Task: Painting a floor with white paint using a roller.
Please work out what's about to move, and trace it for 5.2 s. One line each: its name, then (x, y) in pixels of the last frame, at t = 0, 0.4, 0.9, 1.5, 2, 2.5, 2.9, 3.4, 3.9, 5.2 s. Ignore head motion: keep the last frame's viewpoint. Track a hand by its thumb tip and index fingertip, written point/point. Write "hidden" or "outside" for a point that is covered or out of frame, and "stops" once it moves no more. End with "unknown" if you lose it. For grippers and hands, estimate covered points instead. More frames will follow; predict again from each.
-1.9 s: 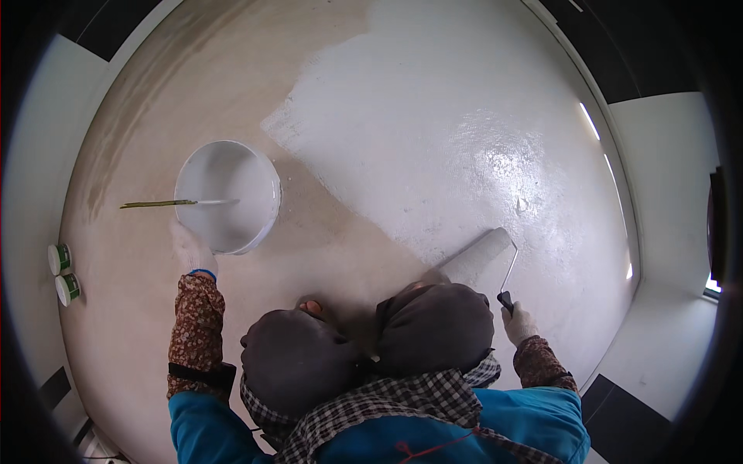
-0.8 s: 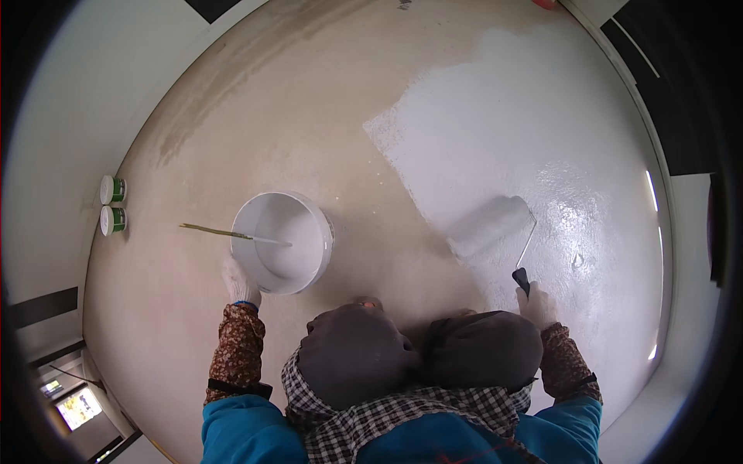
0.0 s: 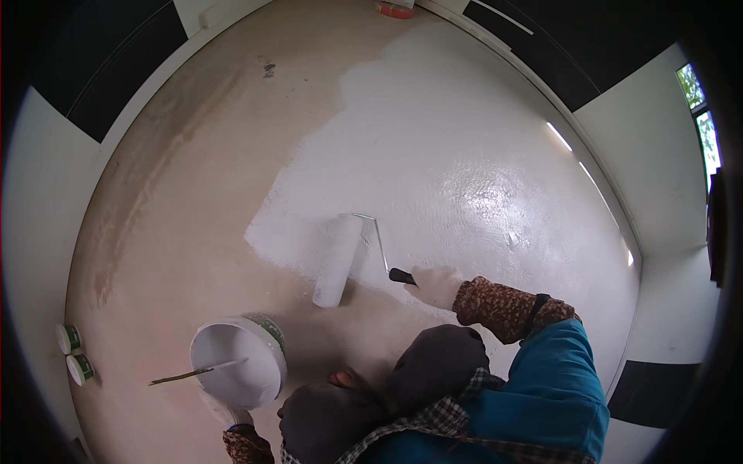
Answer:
paint roller with black handle: (339, 259) (317, 246) (327, 245) (329, 213) (333, 171) (360, 183) (456, 281) (373, 231) (267, 256) (470, 296)
open white and green paint bucket with stirring stick: (238, 361) (246, 361) (247, 360) (247, 360) (242, 361) (235, 361) (238, 362) (239, 361) (238, 360) (221, 337)
left hand: (202, 385)/(205, 372) (202, 387)/(216, 373) (202, 388)/(218, 373) (203, 387)/(218, 374) (200, 386)/(213, 373) (197, 386)/(204, 375) (196, 386)/(209, 375) (196, 388)/(210, 374) (195, 387)/(209, 376) (191, 363)/(190, 359)
right hand: (411, 287)/(423, 281) (386, 269)/(401, 263) (392, 267)/(407, 258) (386, 239)/(402, 234) (382, 202)/(397, 202) (408, 224)/(420, 225) (496, 325)/(505, 325) (428, 278)/(440, 276) (335, 287)/(347, 280) (481, 351)/(486, 352)

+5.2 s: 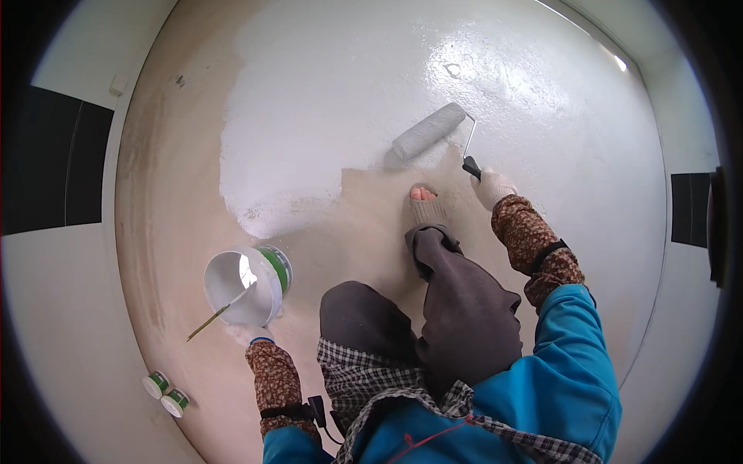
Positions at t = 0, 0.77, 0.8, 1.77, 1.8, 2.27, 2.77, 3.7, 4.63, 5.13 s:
paint roller with black handle: (431, 131) (520, 317) (519, 314) (565, 285) (570, 283) (578, 283) (522, 329) (521, 315) (521, 304) (442, 180)
open white and green paint bucket with stirring stick: (247, 285) (237, 266) (240, 265) (259, 261) (258, 261) (243, 271) (231, 275) (221, 277) (230, 281) (240, 285)
left hand: (230, 318)/(234, 320) (242, 289)/(238, 286) (245, 287)/(241, 283) (292, 241)/(288, 237) (292, 241)/(288, 238) (274, 258)/(272, 255) (247, 279)/(247, 275) (214, 313)/(217, 307) (238, 321)/(224, 318) (226, 319)/(229, 316)
right hand: (475, 179)/(487, 181) (509, 362)/(510, 369) (506, 362)/(507, 370) (540, 309)/(533, 316) (545, 304)/(538, 311) (555, 311)/(549, 317) (507, 373)/(505, 381) (518, 363)/(522, 369) (533, 349)/(541, 351) (495, 219)/(504, 214)

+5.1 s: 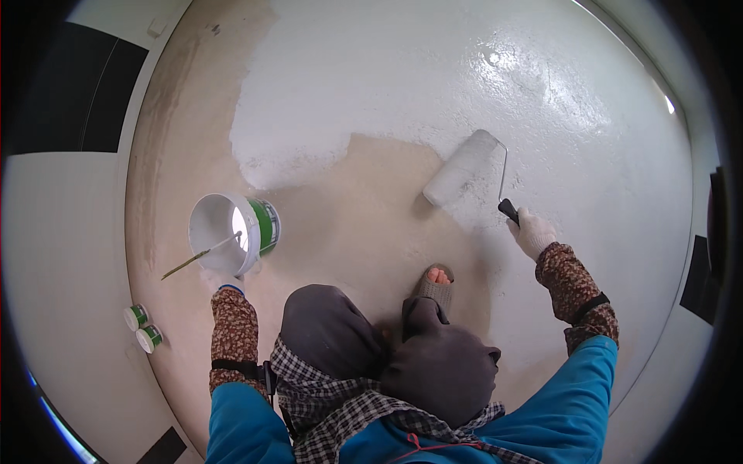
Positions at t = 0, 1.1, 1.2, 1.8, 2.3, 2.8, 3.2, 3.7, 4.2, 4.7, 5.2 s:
paint roller with black handle: (462, 168) (519, 217) (530, 218) (287, 168) (313, 170) (247, 164) (391, 166) (512, 216) (532, 57) (514, 67) (501, 101)
open white and green paint bucket with stirring stick: (233, 233) (252, 249) (255, 263) (264, 284) (264, 286) (255, 292) (250, 293) hidden hidden hidden hidden
left hand: (209, 262)/(215, 261) (216, 279)/(229, 273) (221, 297)/(231, 291) (237, 320)/(246, 312) (236, 320)/(245, 309) (240, 319)/(235, 322) (240, 319)/(231, 321) unknown
right hand: (511, 224)/(523, 222) (566, 252)/(577, 247) (572, 252)/(583, 248) (346, 164)/(359, 154) (368, 167)/(383, 156) (300, 168)/(307, 167) (458, 195)/(469, 192) (534, 271)/(543, 278) (521, 83)/(522, 89) (515, 112)/(517, 121) (508, 158)/(516, 166)

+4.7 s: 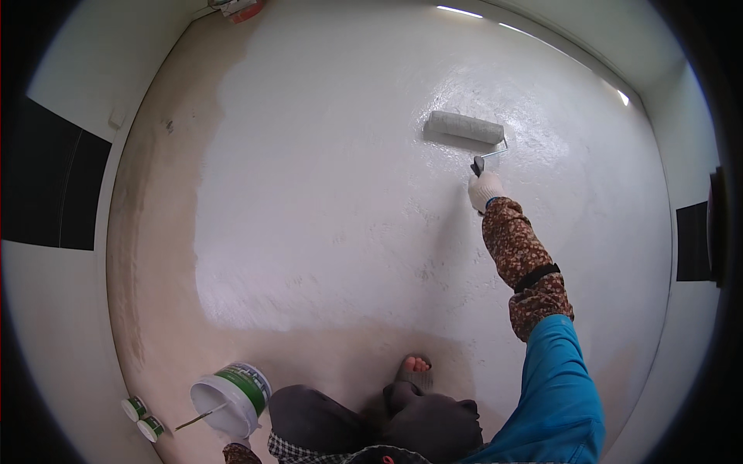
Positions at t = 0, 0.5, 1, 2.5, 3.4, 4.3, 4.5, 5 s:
paint roller with black handle: (467, 128) (456, 177) (460, 79) (477, 86) (502, 306) (515, 219) (511, 186) (488, 292)
right hand: (473, 182)/(477, 188) (470, 243)/(480, 246) (468, 112)/(477, 117) (486, 122)/(491, 123) (524, 361)/(534, 358) (524, 278)/(532, 281) (509, 243)/(515, 247) (493, 351)/(502, 351)

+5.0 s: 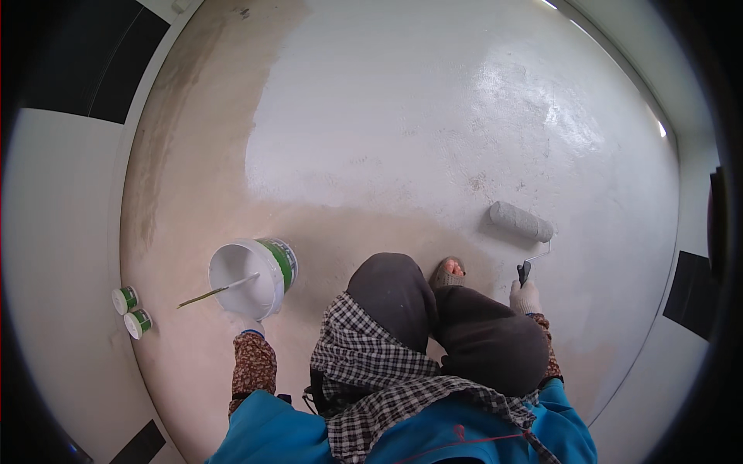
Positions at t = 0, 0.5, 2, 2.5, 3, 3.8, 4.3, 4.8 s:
paint roller with black handle: (522, 223) (523, 208) (498, 179) (304, 221) (291, 249) (294, 244) (288, 252) (342, 217)
open white and green paint bucket with stirring stick: (252, 278) (254, 272) (264, 272) (279, 277) stops
left hand: (254, 318)/(225, 307) (209, 304)/(212, 302) (234, 300)/(246, 295) (237, 293)/(247, 281) (244, 292)/(254, 284) (247, 290)/(253, 286) (244, 291)/(253, 285) (237, 292)/(246, 283)
right hand: (517, 280)/(523, 284) (525, 259)/(525, 266) (510, 278)/(512, 280) (424, 288)/(437, 272) (402, 287)/(409, 274) (397, 300)/(406, 282) (396, 309)/(404, 306) (458, 299)/(449, 307)

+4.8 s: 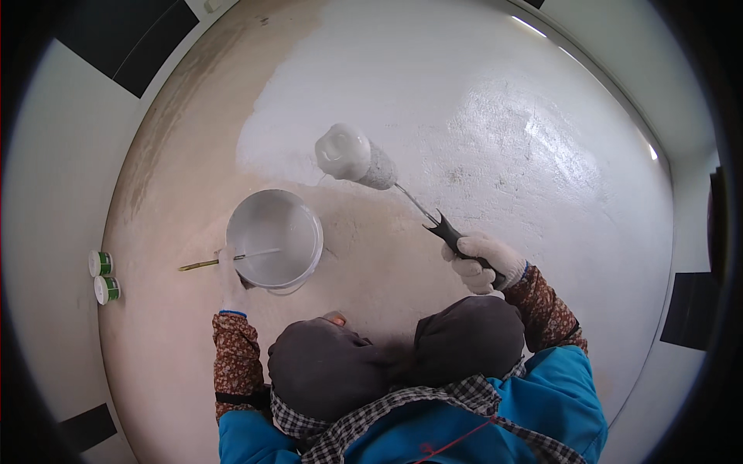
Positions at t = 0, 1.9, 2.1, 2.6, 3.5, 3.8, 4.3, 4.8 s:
paint roller with black handle: (358, 160) (441, 177) (392, 142) (451, 159) (442, 160) (525, 263) (403, 171) (261, 131)
open white and green paint bucket with stirring stick: (274, 240) (262, 265) (262, 266) (264, 269) (265, 272) (264, 271) (270, 274) (278, 274)
left hand: (228, 247)/(238, 245) (201, 275)/(220, 273) (199, 276)/(219, 273) (206, 280)/(223, 279) (212, 281)/(228, 281) (209, 279)/(227, 282) (219, 286)/(240, 292) (227, 289)/(238, 293)
right hand: (462, 246)/(453, 259) (503, 208)/(515, 210) (449, 168)/(464, 172) (502, 192)/(516, 197) (491, 198)/(507, 201) (561, 298)/(572, 300) (461, 189)/(477, 187) (301, 140)/(320, 136)

